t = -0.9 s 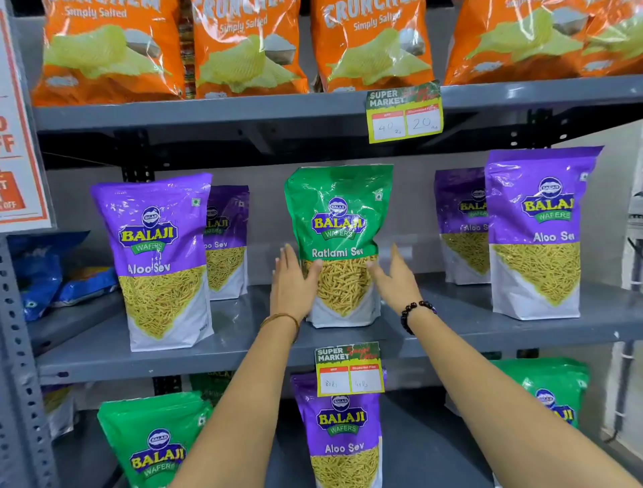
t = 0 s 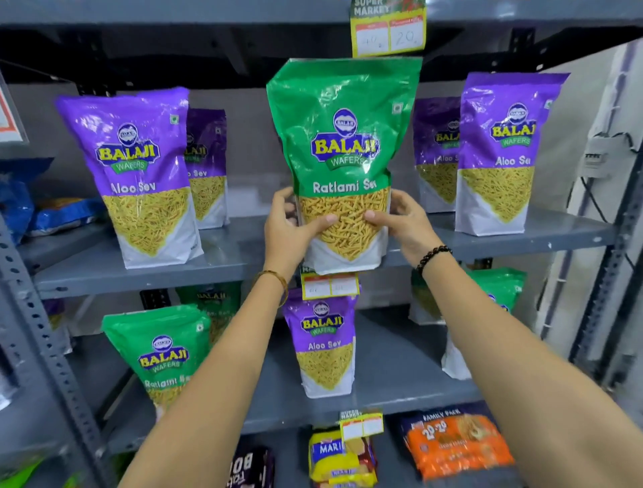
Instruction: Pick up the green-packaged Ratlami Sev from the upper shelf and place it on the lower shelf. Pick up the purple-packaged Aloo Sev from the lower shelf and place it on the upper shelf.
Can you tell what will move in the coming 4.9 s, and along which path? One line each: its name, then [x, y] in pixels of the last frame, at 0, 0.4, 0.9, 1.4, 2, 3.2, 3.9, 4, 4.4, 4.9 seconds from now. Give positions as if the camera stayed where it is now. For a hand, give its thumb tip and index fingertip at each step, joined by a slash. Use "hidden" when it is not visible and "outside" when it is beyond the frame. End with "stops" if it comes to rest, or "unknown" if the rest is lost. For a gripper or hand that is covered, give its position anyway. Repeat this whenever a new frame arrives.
green Ratlami Sev pouch: [344, 166] [395, 233] [404, 341] [401, 327] [401, 327] [396, 333] stops
purple Aloo Sev pouch: [323, 342] [323, 342] [323, 342] [323, 342] [323, 342] [312, 364] [255, 319] [245, 295] [271, 179] [320, 178]
left hand: [336, 218]/[302, 189] [390, 294]/[351, 257] [406, 381]/[378, 353] [397, 365]/[374, 345] [359, 402]/[335, 382] [308, 406]/[295, 388] [249, 367]/[232, 336] [240, 342]/[224, 313] [255, 213]/[243, 195] [301, 210]/[303, 206]
right hand: [363, 217]/[374, 196] [418, 291]/[419, 261] [425, 375]/[423, 350] [418, 361]/[418, 342] [389, 385]/[406, 376] [326, 403]/[338, 382] [284, 353]/[286, 329] [279, 327]/[280, 307] [300, 208]/[303, 196] [343, 197]/[339, 206]

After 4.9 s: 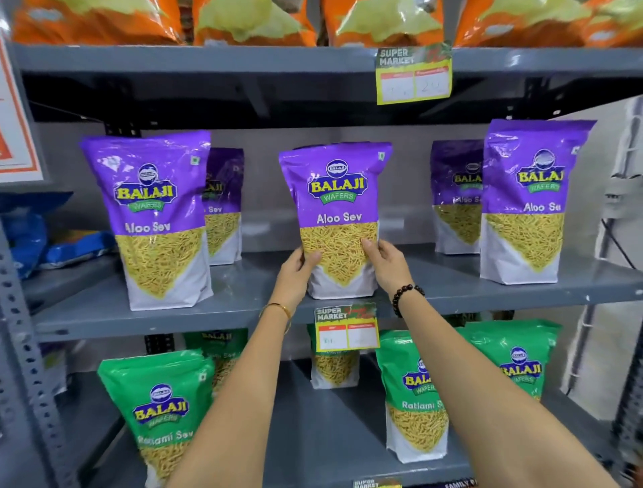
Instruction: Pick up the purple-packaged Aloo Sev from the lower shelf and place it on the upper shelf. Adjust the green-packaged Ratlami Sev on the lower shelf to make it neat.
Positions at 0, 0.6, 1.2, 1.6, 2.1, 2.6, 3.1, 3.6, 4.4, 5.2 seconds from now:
green Ratlami Sev pouch: [415, 394] [415, 394] [415, 394] [415, 394] [415, 394] [415, 394] [415, 394] [380, 383] [347, 388] [345, 389]
left hand: [318, 253]/[320, 248] [332, 286]/[317, 264] [333, 286]/[319, 264] [333, 288]/[319, 265] [319, 266]/[287, 248] [350, 392]/[319, 362] [402, 438]/[379, 412] [372, 450]/[355, 425] [334, 456]/[320, 445] [332, 460]/[319, 447]
right hand: [362, 240]/[358, 249] [358, 285]/[357, 262] [359, 285]/[360, 262] [359, 285]/[360, 262] [371, 252]/[389, 244] [426, 358]/[439, 337] [446, 443]/[455, 409] [397, 444]/[399, 422] [365, 456]/[370, 437] [365, 455]/[369, 436]

